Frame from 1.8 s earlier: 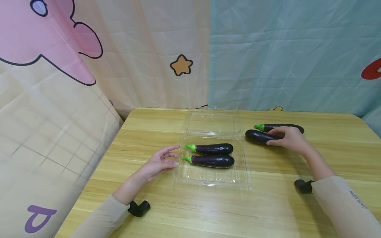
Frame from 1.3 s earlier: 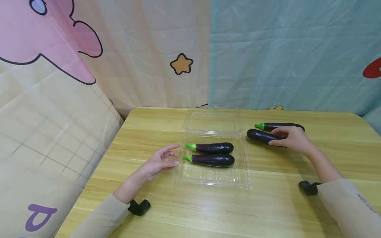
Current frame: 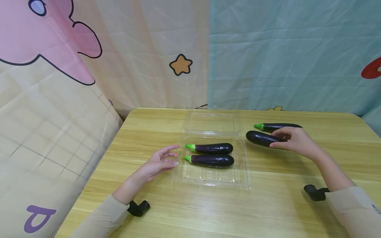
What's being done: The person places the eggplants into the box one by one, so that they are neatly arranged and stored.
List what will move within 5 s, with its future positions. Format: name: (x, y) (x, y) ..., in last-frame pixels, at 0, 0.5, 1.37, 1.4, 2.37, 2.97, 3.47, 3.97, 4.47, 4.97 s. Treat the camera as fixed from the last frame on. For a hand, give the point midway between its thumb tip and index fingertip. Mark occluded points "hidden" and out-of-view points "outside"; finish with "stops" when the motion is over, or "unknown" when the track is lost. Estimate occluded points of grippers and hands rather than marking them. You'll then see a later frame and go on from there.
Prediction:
purple eggplant with green stem: (267, 139) (266, 140) (261, 141) (261, 141) (250, 144) (244, 146) (238, 152) (231, 156) (224, 159) (220, 160)
right hand: (271, 142) (270, 142) (264, 143) (263, 143) (252, 146) (245, 148) (237, 153) (230, 158) (222, 160) (218, 162)

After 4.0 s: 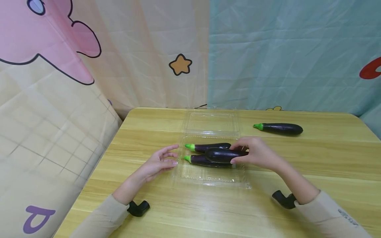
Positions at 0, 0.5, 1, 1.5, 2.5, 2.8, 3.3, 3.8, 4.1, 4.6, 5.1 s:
purple eggplant with green stem: (230, 156) (223, 159) (220, 160) (215, 165) (210, 172) stops
right hand: (229, 158) (222, 160) (218, 162) (212, 167) (207, 173) (206, 174) (206, 176) (206, 176) (207, 175) (213, 169) (225, 161)

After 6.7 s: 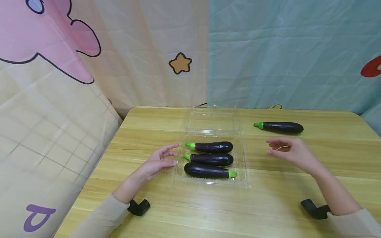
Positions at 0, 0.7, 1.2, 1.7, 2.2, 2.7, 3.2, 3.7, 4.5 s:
right hand: (267, 148) (277, 143) (285, 138) (288, 133) (290, 128) (293, 125) (295, 123) (291, 123) (286, 124)

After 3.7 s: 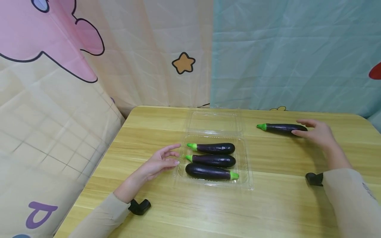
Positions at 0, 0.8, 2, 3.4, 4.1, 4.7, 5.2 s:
purple eggplant with green stem: (283, 128) (282, 129) (280, 129) (277, 130) (275, 132) (268, 135) (260, 137)
right hand: (295, 125) (290, 126) (288, 128) (287, 129) (285, 131) (279, 135) (270, 137)

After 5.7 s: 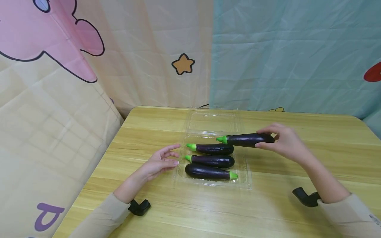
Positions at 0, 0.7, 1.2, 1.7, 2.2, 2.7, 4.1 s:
purple eggplant with green stem: (246, 140) (229, 144) (219, 147) (214, 149) (212, 150) stops
right hand: (256, 140) (238, 143) (227, 146) (221, 148) (219, 149) (218, 150) (230, 139)

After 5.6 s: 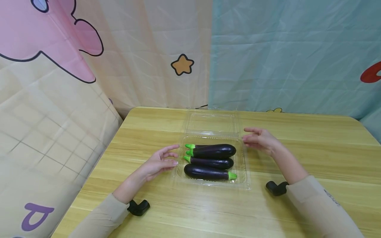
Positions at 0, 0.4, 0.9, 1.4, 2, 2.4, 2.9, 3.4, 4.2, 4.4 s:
clear plastic clamshell box lid: (212, 123) (212, 123) (212, 123) (214, 115) (213, 108) (214, 109) (214, 115) (214, 131) (212, 147) (212, 150)
left hand: (176, 155) (176, 156) (176, 155) (176, 156) (176, 156) (176, 155) (176, 155) (176, 155) (172, 145) (174, 148)
right hand: (244, 134) (244, 134) (241, 133) (242, 132) (243, 133) (243, 135) (243, 136) (244, 138) (246, 142) (246, 143)

